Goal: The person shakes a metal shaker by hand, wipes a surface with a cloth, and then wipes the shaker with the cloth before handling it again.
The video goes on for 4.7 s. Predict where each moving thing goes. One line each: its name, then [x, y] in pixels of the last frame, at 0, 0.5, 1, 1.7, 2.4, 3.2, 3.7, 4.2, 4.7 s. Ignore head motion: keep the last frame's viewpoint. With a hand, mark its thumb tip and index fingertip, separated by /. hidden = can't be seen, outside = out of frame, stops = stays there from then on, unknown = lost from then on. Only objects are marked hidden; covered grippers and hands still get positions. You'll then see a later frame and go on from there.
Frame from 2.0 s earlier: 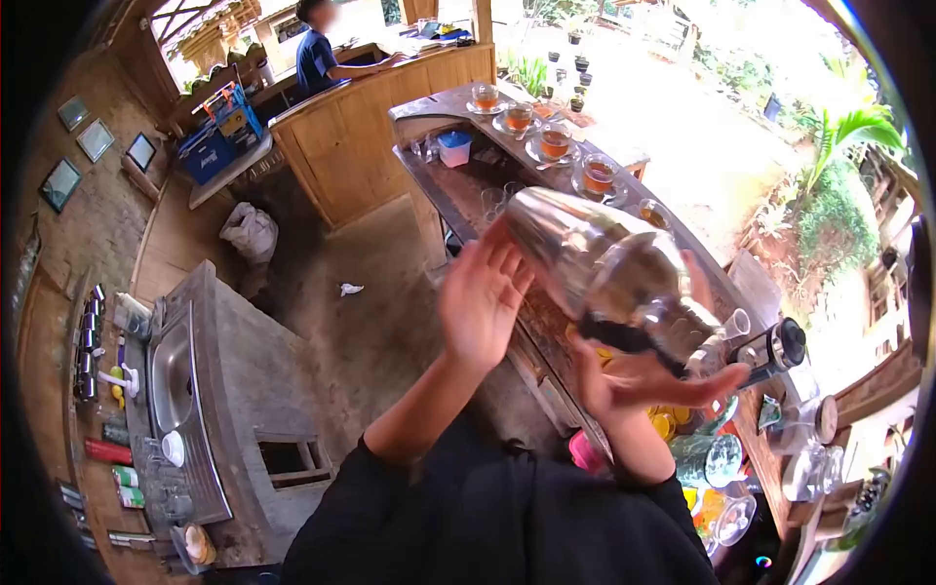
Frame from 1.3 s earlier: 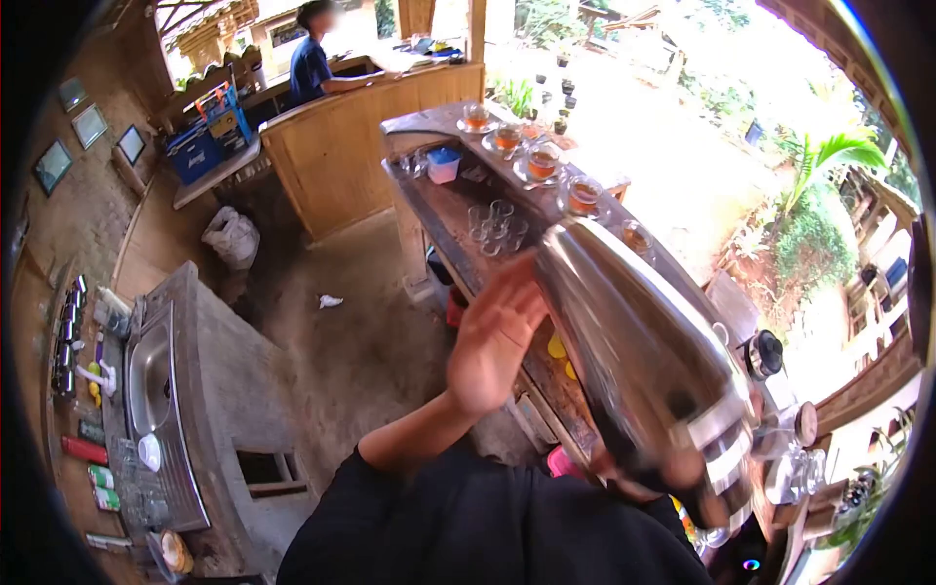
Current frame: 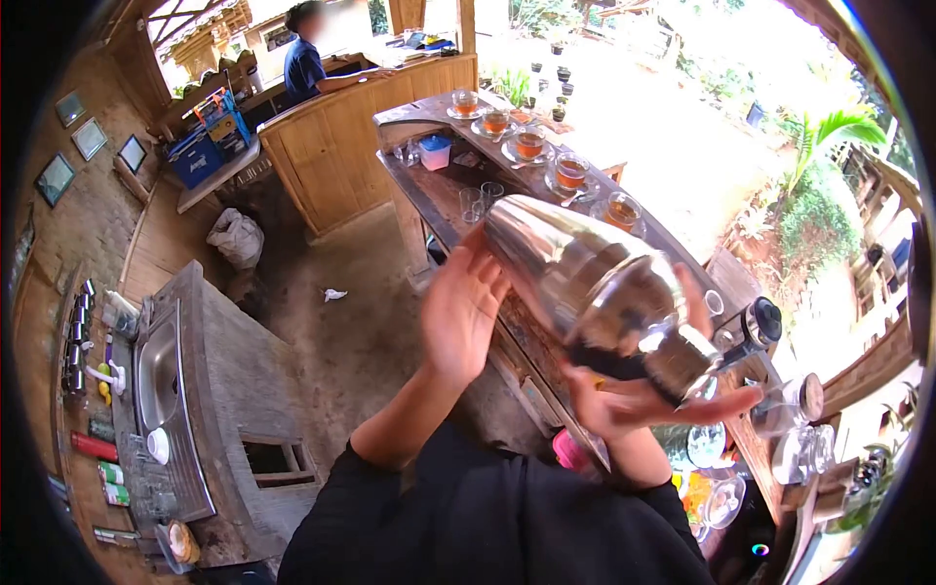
stainless steel cocktail shaker: [597, 290] [619, 317] [652, 359] [610, 293] [684, 321] [633, 307] [664, 320] [676, 312] [642, 261]
left hand: [443, 263]/[503, 221] [412, 280]/[505, 229] [464, 273]/[544, 234] [499, 260]/[532, 233] [493, 241]/[564, 189] [439, 271]/[519, 212] [460, 244]/[541, 194] [461, 235]/[550, 197] [475, 217]/[532, 178]
right hand: [599, 394]/[726, 336] [647, 386]/[702, 314] [608, 387]/[673, 302] [587, 364]/[705, 299] [672, 350]/[676, 287] [621, 322]/[636, 269] [632, 344]/[681, 267] [622, 351]/[689, 281] [615, 336]/[618, 293]

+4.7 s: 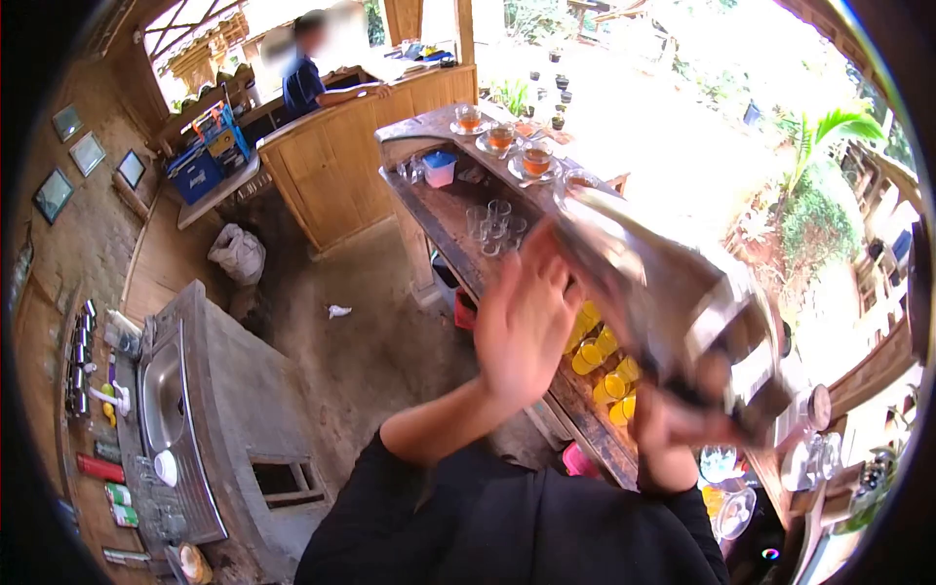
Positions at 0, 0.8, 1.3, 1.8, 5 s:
stainless steel cocktail shaker: [673, 310] [653, 348] [583, 339] [609, 350] [676, 358]
left hand: [505, 269]/[560, 220] [535, 314]/[541, 278] [498, 319]/[516, 285] [507, 324]/[529, 294] [547, 310]/[595, 246]
right hand: [644, 384]/[644, 336] [619, 383]/[705, 331] [569, 419]/[681, 378] [572, 399]/[664, 328] [613, 383]/[644, 320]

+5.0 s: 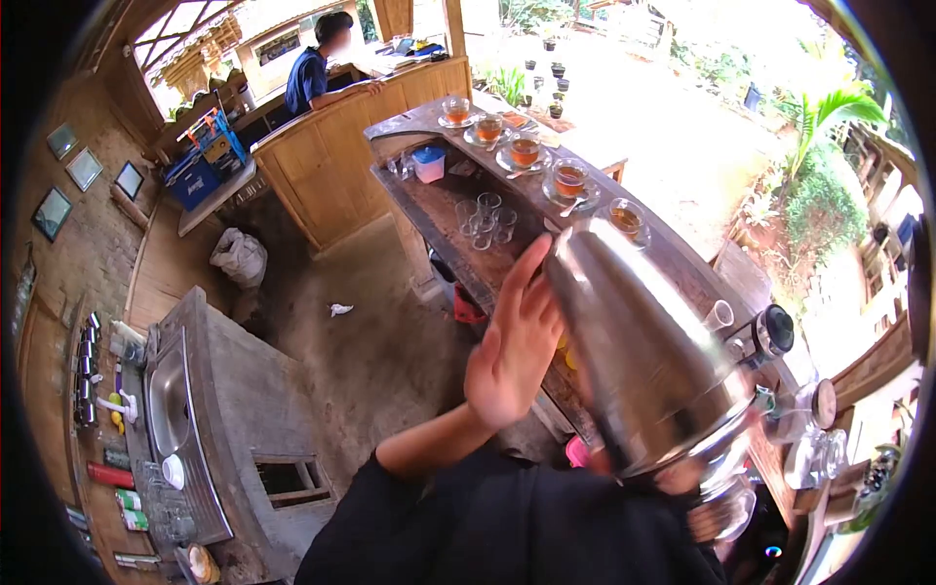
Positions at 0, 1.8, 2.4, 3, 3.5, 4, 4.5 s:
stainless steel cocktail shaker: [651, 366] [625, 326] [649, 345] [650, 341] [642, 373] [657, 335] [649, 302]
left hand: [492, 321]/[551, 246] [472, 292]/[523, 246] [516, 286]/[548, 239] [536, 300]/[541, 245] [546, 313]/[556, 253] [525, 293]/[558, 230] [511, 253]/[551, 217]
right hand: [587, 389]/[624, 320] [684, 355]/[675, 323] [683, 376]/[702, 297] [651, 390]/[693, 305] [628, 398]/[677, 328] [652, 351]/[697, 273] [690, 351]/[696, 272]

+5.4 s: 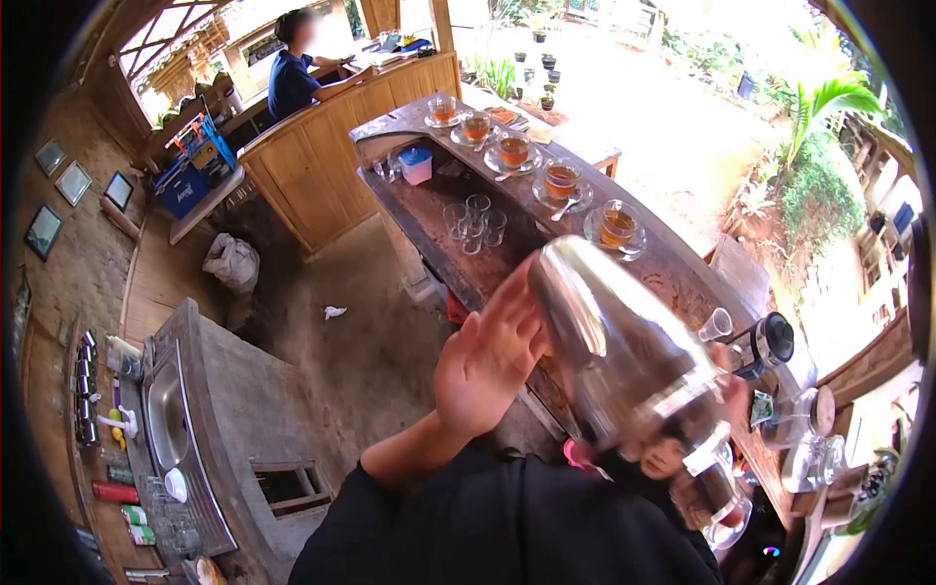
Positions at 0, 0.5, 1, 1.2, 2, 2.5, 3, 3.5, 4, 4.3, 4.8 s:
stainless steel cocktail shaker: [632, 373] [654, 383] [621, 341] [631, 282] [622, 380] [632, 391] [650, 432] [650, 361] [651, 352] [606, 367] [412, 364]
left hand: [478, 297]/[534, 259] [482, 294]/[532, 247] [499, 290]/[540, 261] [506, 260]/[540, 214] [546, 352]/[569, 320] [514, 347]/[563, 307] [489, 333]/[561, 298] [540, 306]/[561, 250] [557, 281]/[555, 219] [523, 319]/[533, 280] [302, 330]/[344, 288]
right hand: [592, 410]/[642, 310] [594, 404]/[691, 303] [587, 389]/[664, 322] [636, 365]/[698, 279] [585, 458]/[695, 391] [579, 437]/[717, 404] [754, 424]/[640, 375] [696, 425]/[713, 337] [659, 445]/[720, 364] [579, 439]/[681, 393] [461, 429]/[505, 358]

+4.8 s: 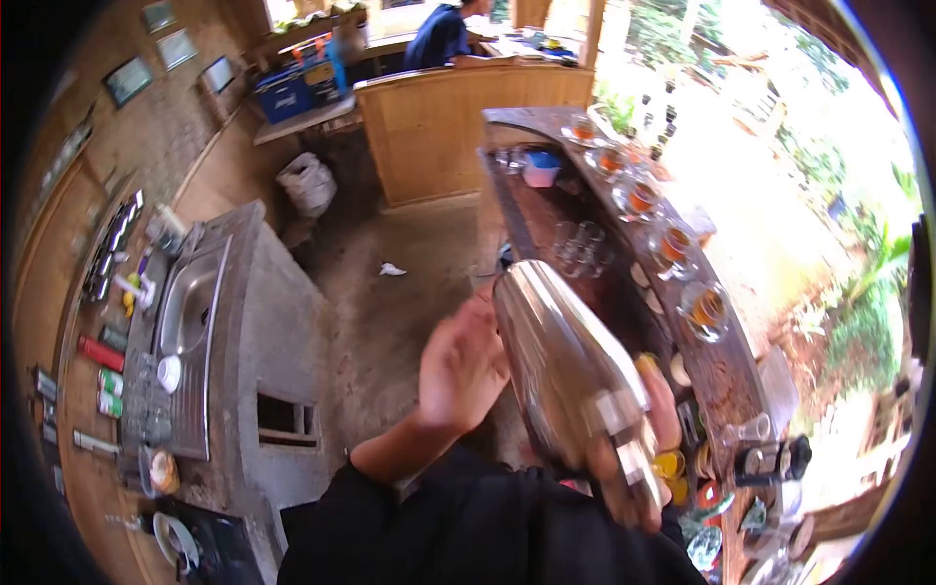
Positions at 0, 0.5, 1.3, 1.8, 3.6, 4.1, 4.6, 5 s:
stainless steel cocktail shaker: [578, 383] [278, 296] [210, 207] [322, 116] [401, 217] [588, 274] [670, 260] [665, 192]
left hand: [466, 306]/[516, 278] [206, 283]/[227, 246] [152, 239]/[169, 214] [260, 132]/[287, 115] [383, 164]/[430, 169] [540, 183]/[597, 202] [607, 190]/[656, 201] [621, 140]/[666, 173]
right hand: [605, 457]/[652, 403] [309, 354]/[330, 318] [232, 224]/[235, 190] [330, 123]/[356, 108] [362, 233]/[415, 186] [547, 279]/[621, 254] [617, 274]/[673, 257] [621, 184]/[699, 190]

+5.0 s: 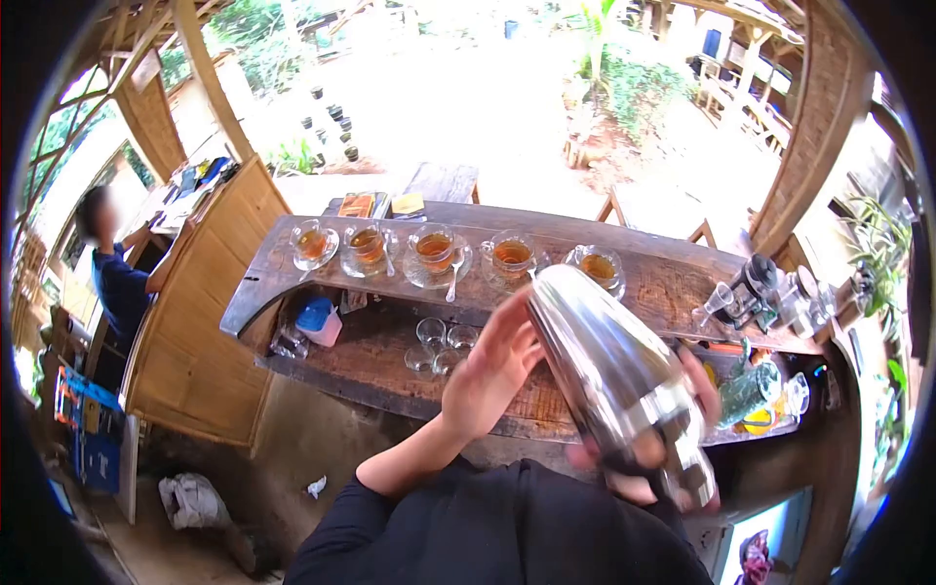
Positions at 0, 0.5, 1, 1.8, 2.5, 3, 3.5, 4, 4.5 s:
stainless steel cocktail shaker: [620, 380] [616, 416] [684, 374] [727, 430] [745, 493] [729, 456] [716, 447] [696, 424] [745, 424]
left hand: [471, 347]/[529, 290] [462, 340]/[543, 291] [561, 336]/[605, 302] [635, 417]/[668, 365] [671, 469]/[689, 392] [637, 449]/[666, 388] [617, 439]/[663, 393] [620, 412]/[608, 363] [648, 426]/[649, 360]
right hand: [561, 425]/[680, 360] [545, 471]/[685, 512] [622, 427]/[757, 381] [729, 493]/[762, 422] [695, 539]/[788, 534] [715, 502]/[773, 458] [688, 517]/[769, 456] [659, 490]/[760, 409] [715, 478]/[778, 381]

